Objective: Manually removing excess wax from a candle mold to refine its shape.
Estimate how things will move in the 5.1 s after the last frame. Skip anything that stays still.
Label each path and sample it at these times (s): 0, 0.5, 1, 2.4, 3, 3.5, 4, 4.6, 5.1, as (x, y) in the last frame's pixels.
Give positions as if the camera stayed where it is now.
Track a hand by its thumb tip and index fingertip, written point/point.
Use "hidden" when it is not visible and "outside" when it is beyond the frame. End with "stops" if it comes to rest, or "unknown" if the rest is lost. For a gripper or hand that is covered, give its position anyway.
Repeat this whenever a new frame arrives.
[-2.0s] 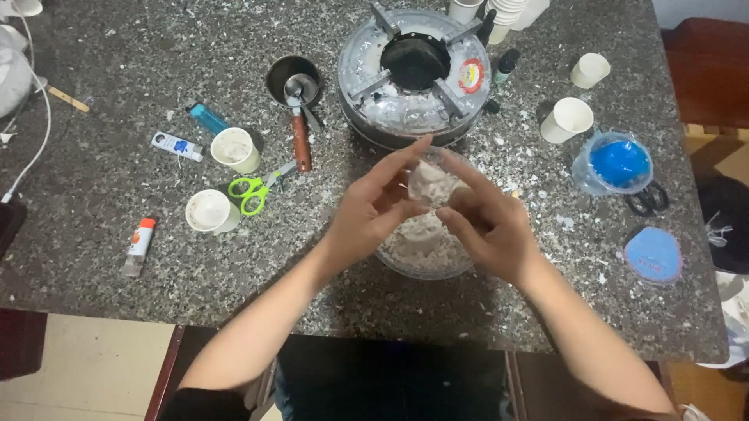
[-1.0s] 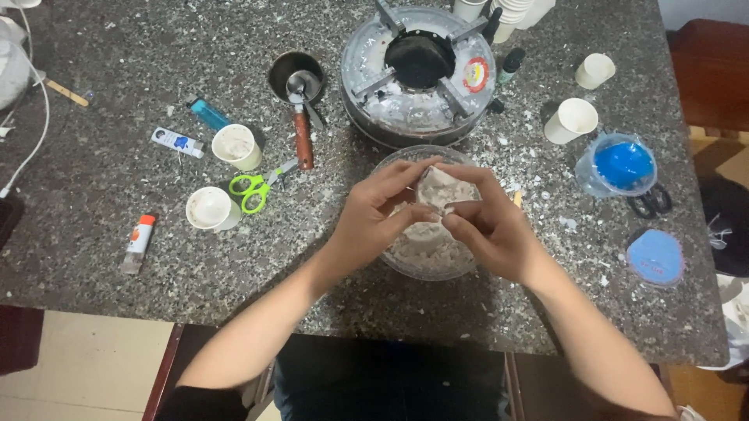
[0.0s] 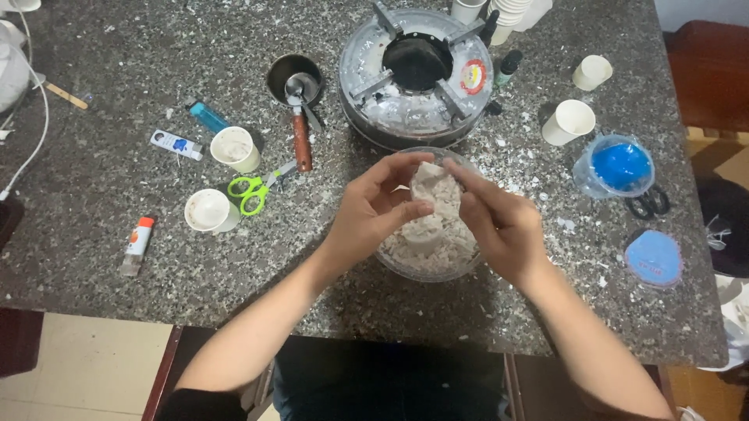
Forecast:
left hand: (438, 212)/(432, 158) (442, 221)/(431, 175) (443, 225)/(433, 181) (430, 208)/(413, 162) (425, 199)/(435, 181) (437, 204)/(447, 188) (438, 211)/(440, 190) (440, 216)/(441, 195) (440, 207)/(432, 194)
right hand: (465, 198)/(449, 168) (463, 196)/(461, 199) (443, 208)/(446, 215) (450, 208)/(445, 187) (445, 208)/(443, 177) (444, 208)/(441, 179) (441, 212)/(437, 179) (446, 206)/(441, 183) (459, 202)/(443, 182)

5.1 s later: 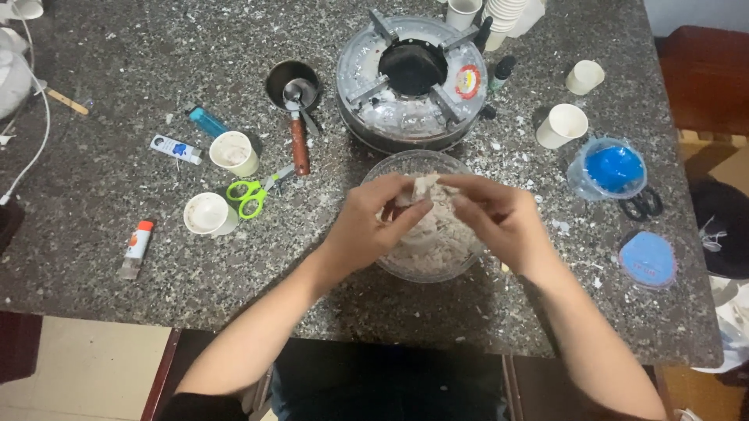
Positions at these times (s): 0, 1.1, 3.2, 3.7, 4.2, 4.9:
white molded wax piece: (421, 189) hidden (392, 215) (398, 209) (401, 206) (440, 170)
small metal blade: hidden hidden (502, 176) (486, 166) (467, 171) (462, 178)
left hand: (435, 209)/(427, 197) (413, 200)/(435, 173) outside (402, 221)/(389, 199) (399, 230)/(395, 194) (426, 171)/(442, 151)
right hand: (453, 204)/(437, 185) (697, 218)/(707, 219) (502, 182)/(461, 170) (485, 159)/(477, 207) (466, 179)/(452, 168) (454, 195)/(451, 160)

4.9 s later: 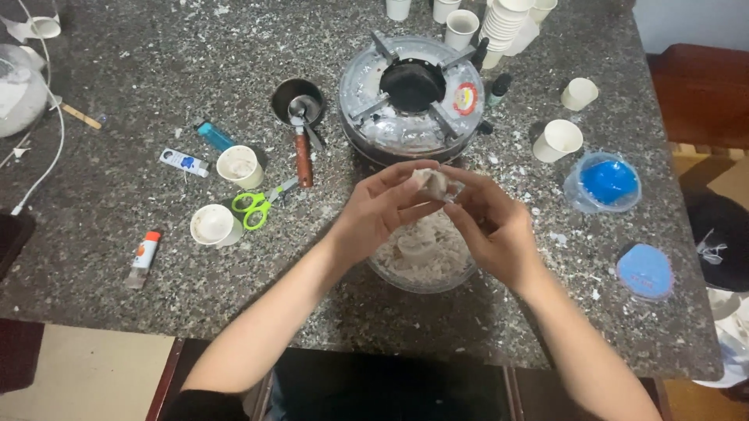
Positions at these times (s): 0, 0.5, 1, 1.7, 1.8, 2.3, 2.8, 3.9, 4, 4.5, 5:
white molded wax piece: (432, 182) (428, 188) (429, 191) (426, 187) (426, 187) (429, 194) (428, 192) (425, 199) stops
left hand: (419, 183)/(435, 163) (418, 186)/(432, 171) (419, 188)/(433, 172) (412, 183)/(428, 172) (413, 183)/(429, 172) (419, 188)/(434, 178) (414, 185)/(437, 178) (434, 204)/(440, 180) (433, 201)/(439, 179) (423, 197)/(429, 178) (427, 200)/(435, 181)
right hand: (447, 206)/(444, 172) (447, 205)/(441, 179) (448, 211)/(441, 183) (446, 217)/(438, 182) (446, 217)/(440, 181) (456, 204)/(445, 187) (453, 206)/(446, 183) (453, 210)/(442, 189) (445, 218)/(435, 189) (435, 221)/(432, 184) (434, 217)/(430, 190)

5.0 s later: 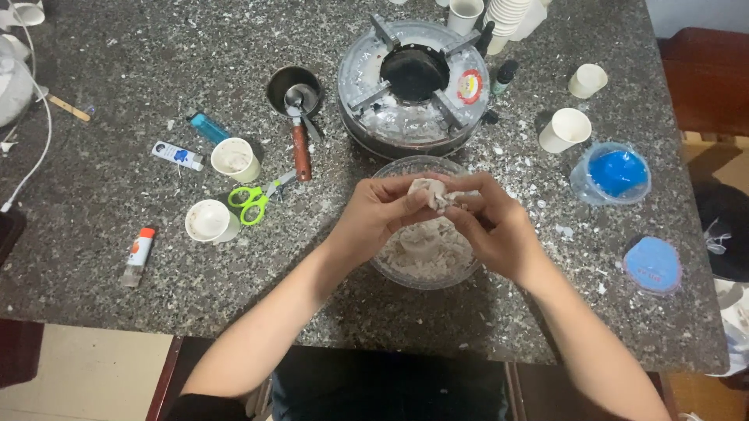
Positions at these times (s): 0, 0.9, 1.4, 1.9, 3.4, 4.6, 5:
left hand: (432, 194)/(440, 174) (428, 189)/(434, 166) (429, 190)/(428, 170) (431, 194)/(426, 176) (443, 206)/(437, 174) stops
right hand: (439, 213)/(435, 184) (452, 212)/(442, 172) (447, 218)/(435, 177) (449, 210)/(437, 185) (452, 220)/(445, 175) stops

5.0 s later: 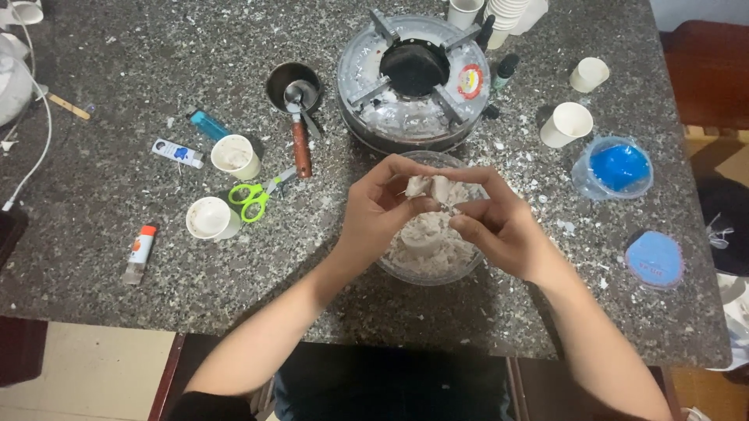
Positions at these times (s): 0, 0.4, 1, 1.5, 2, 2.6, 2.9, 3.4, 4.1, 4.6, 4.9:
left hand: (441, 201)/(433, 174) (446, 202)/(440, 175) (445, 200)/(437, 170) (445, 204)/(443, 170) (438, 197)/(438, 161) (445, 203)/(443, 168) (439, 198)/(438, 163) (438, 204)/(436, 173) (440, 206)/(433, 172) (449, 209)/(447, 167) (442, 201)/(439, 164)
right hand: (454, 218)/(442, 176) (461, 208)/(449, 179) (454, 216)/(447, 176) (463, 199)/(454, 183) (458, 216)/(446, 175) (461, 199)/(452, 183) (458, 208)/(446, 171) (463, 207)/(450, 178) (452, 215)/(441, 175) (465, 203)/(452, 164) (455, 214)/(445, 168)

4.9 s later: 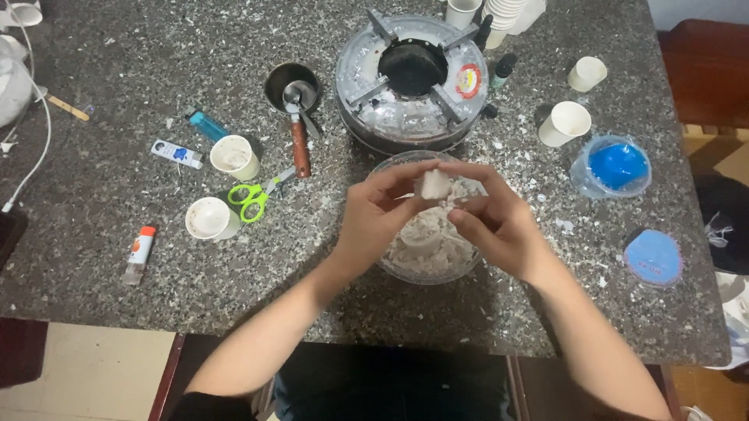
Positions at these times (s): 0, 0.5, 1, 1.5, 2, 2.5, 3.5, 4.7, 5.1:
white molded wax piece: (434, 185) (437, 191) (437, 198) (440, 200) (444, 186) (428, 189) stops
small metal blade: (465, 189) (464, 194) (457, 193) (454, 192) (469, 182) (452, 191) (448, 186) (454, 193) (451, 201)
right hand: (454, 213)/(443, 168) (449, 223)/(440, 178) (457, 208)/(445, 181) (457, 204)/(452, 186) (469, 196)/(447, 172) (462, 209)/(440, 178) (458, 197)/(445, 182) (454, 204)/(444, 175) (449, 218)/(438, 179)

